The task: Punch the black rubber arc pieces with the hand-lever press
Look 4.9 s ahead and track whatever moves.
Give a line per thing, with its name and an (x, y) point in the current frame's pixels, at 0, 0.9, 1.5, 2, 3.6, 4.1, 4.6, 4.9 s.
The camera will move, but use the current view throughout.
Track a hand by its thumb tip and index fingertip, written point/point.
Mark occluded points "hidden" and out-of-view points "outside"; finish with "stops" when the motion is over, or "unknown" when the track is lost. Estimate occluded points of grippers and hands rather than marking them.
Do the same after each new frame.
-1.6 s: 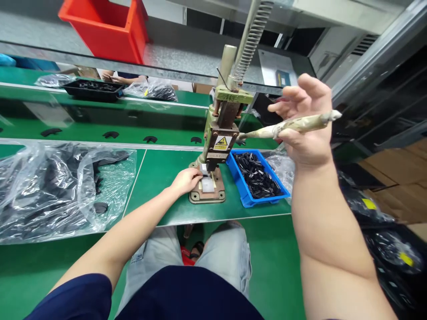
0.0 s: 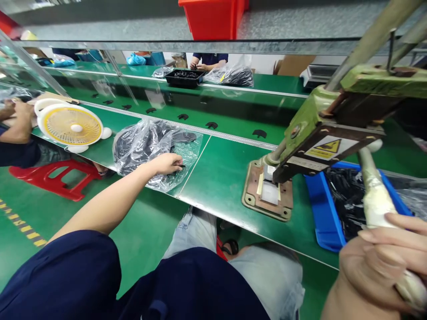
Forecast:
tape-wrapped press lever: hidden (387, 219) (392, 219) (394, 220) (381, 213) (384, 215) stops
black rubber arc piece: (180, 165) (223, 165) (251, 182) (268, 181) (272, 186) stops
black rubber arc piece: hidden hidden hidden hidden (174, 167) (225, 173) (249, 177) (259, 180)
left hand: (181, 169)/(179, 167) (223, 166)/(220, 168) (262, 175)/(248, 178) (274, 181)/(264, 180) (174, 171)/(174, 166) (225, 176)/(230, 170) (254, 176)/(246, 178) (268, 181)/(259, 181)

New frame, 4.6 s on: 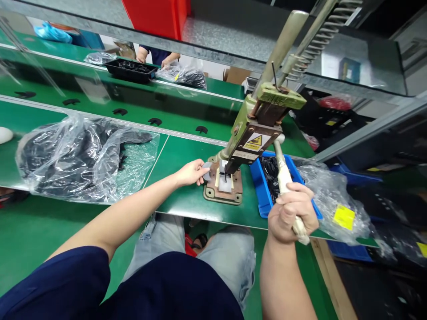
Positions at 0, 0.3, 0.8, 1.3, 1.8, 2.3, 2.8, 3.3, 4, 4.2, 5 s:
tape-wrapped press lever: (286, 182) (286, 182) (286, 184) (381, 135) (377, 141) stops
black rubber arc piece: (225, 175) (225, 175) (225, 175) (225, 173) (221, 194) (216, 199) (220, 201) (225, 211) (275, 181) hidden hidden
black rubber arc piece: (207, 171) (216, 172) (217, 173) (218, 173) (210, 192) (207, 196) (213, 201) (216, 205) (269, 177) hidden hidden
small black plastic clip: (223, 173) (223, 173) (223, 173) (224, 174) (220, 194) (216, 197) (218, 196) (228, 207) (279, 179) hidden hidden
left hand: (211, 169)/(204, 171) (223, 171)/(215, 172) (222, 172)/(215, 171) (224, 171)/(217, 172) (220, 188)/(207, 189) (215, 191)/(206, 188) (220, 196)/(204, 201) (227, 205)/(221, 205) (197, 173)/(196, 169) (194, 174)/(191, 172) (193, 175)/(189, 172)
right hand: (287, 206)/(281, 213) (287, 206)/(282, 214) (289, 206)/(281, 213) (363, 149)/(384, 125) (221, 197)/(222, 189) (217, 201)/(216, 200) (217, 205)/(218, 206) (227, 212)/(225, 207) (284, 176)/(280, 179) (298, 158)/(296, 161) (281, 177)/(285, 175)

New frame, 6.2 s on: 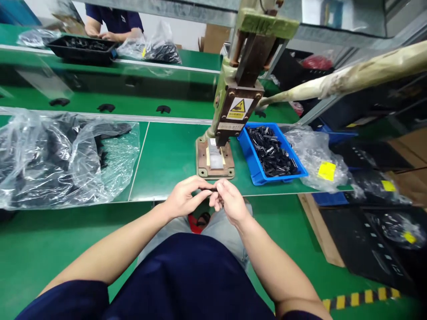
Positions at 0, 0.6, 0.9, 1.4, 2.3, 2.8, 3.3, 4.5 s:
tape-wrapped press lever: (340, 82) (340, 82) (340, 82) (369, 72) hidden hidden (274, 142) (277, 144)
black rubber arc piece: hidden hidden hidden hidden hidden hidden (120, 136) (194, 154)
small black plastic clip: (209, 188) (209, 192) (208, 192) (212, 150) hidden hidden hidden hidden
left hand: (209, 193)/(214, 188) (210, 196)/(211, 192) (212, 198)/(206, 193) (211, 151)/(212, 152) (150, 149)/(149, 145) (108, 147)/(102, 138) (121, 146)/(122, 138) (199, 152)/(191, 156)
right hand: (218, 181)/(214, 188) (217, 184)/(216, 192) (210, 190)/(210, 194) (364, 84)/outside unknown

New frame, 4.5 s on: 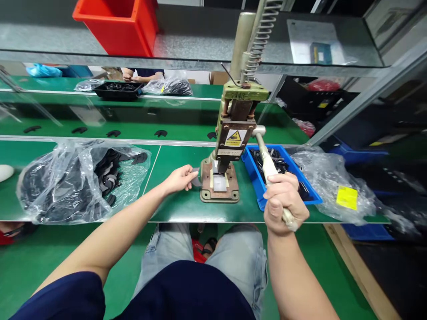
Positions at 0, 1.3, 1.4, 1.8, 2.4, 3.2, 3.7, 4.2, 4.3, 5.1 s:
tape-wrapped press lever: (271, 172) (266, 168) (267, 168) (267, 169) (267, 170) (268, 171) (267, 170) (267, 169) (267, 169) (328, 113)
black rubber arc piece: (195, 177) (217, 173) stops
black rubber arc piece: hidden hidden hidden hidden (143, 161) (188, 176) (209, 171) (210, 173) (210, 173) (208, 177)
black rubber arc piece: (139, 158) (139, 158) (139, 158) (140, 156) (152, 157) stops
left hand: (201, 174)/(193, 178) (201, 169)/(202, 172) (176, 162)/(175, 164) (144, 159)/(135, 156) (148, 164)/(141, 165) (192, 182)/(186, 180) (214, 171)/(207, 174) stops
right hand: (270, 198)/(270, 207) (269, 199)/(273, 204) (270, 201)/(274, 205) (270, 199)/(273, 205) (271, 198)/(271, 206) (273, 198)/(270, 206) (274, 199)/(271, 207) (275, 197)/(270, 207) (276, 198)/(270, 207) (290, 138)/(322, 111)

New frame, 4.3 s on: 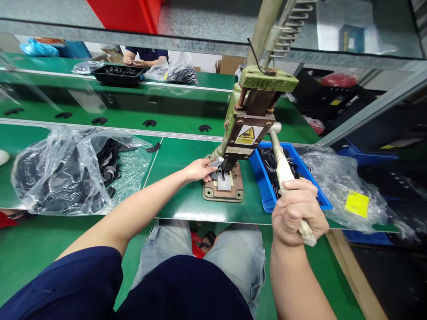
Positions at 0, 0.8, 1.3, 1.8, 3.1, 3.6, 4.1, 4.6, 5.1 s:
tape-wrapped press lever: (286, 174) (390, 113) (394, 122) stops
black rubber arc piece: (223, 173) (221, 174) (220, 201) (216, 199) (294, 172) hidden hidden hidden hidden
black rubber arc piece: (214, 170) (213, 174) (209, 196) (210, 198) (290, 169) hidden hidden hidden hidden
small black plastic clip: (222, 172) (220, 175) (221, 198) (219, 195) (298, 167) hidden hidden hidden hidden
left hand: (221, 170)/(211, 170) (222, 171)/(212, 174) (218, 197)/(207, 200) (214, 192)/(205, 189) (189, 173)/(187, 170) stops
right hand: (295, 210)/(284, 216) (323, 141)/(372, 108) (216, 198)/(217, 197) (219, 203)/(217, 200) (290, 159)/(291, 162) unknown

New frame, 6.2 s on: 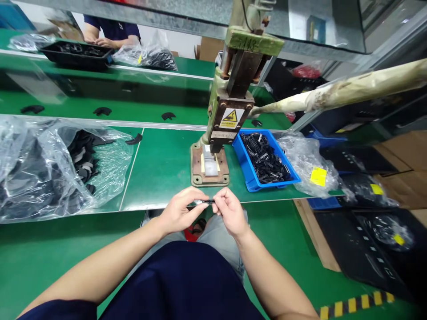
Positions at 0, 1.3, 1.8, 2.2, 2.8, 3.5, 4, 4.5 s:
tape-wrapped press lever: (334, 93) (267, 152) stops
black rubber arc piece: (135, 140) (135, 140) (139, 137) (156, 136) (207, 156) stops
small black plastic clip: (202, 203) (205, 157) hidden hidden hidden (206, 153) stops
left hand: (205, 207)/(208, 201) (203, 160)/(207, 160) (140, 142)/(137, 137) (156, 139)/(155, 146) (212, 155)/(204, 157) (190, 157)/(189, 159) (115, 138)/(106, 133) (152, 158)/(144, 146)
right hand: (214, 197)/(214, 202) (262, 177)/(263, 186) (265, 177)/(263, 185) stops

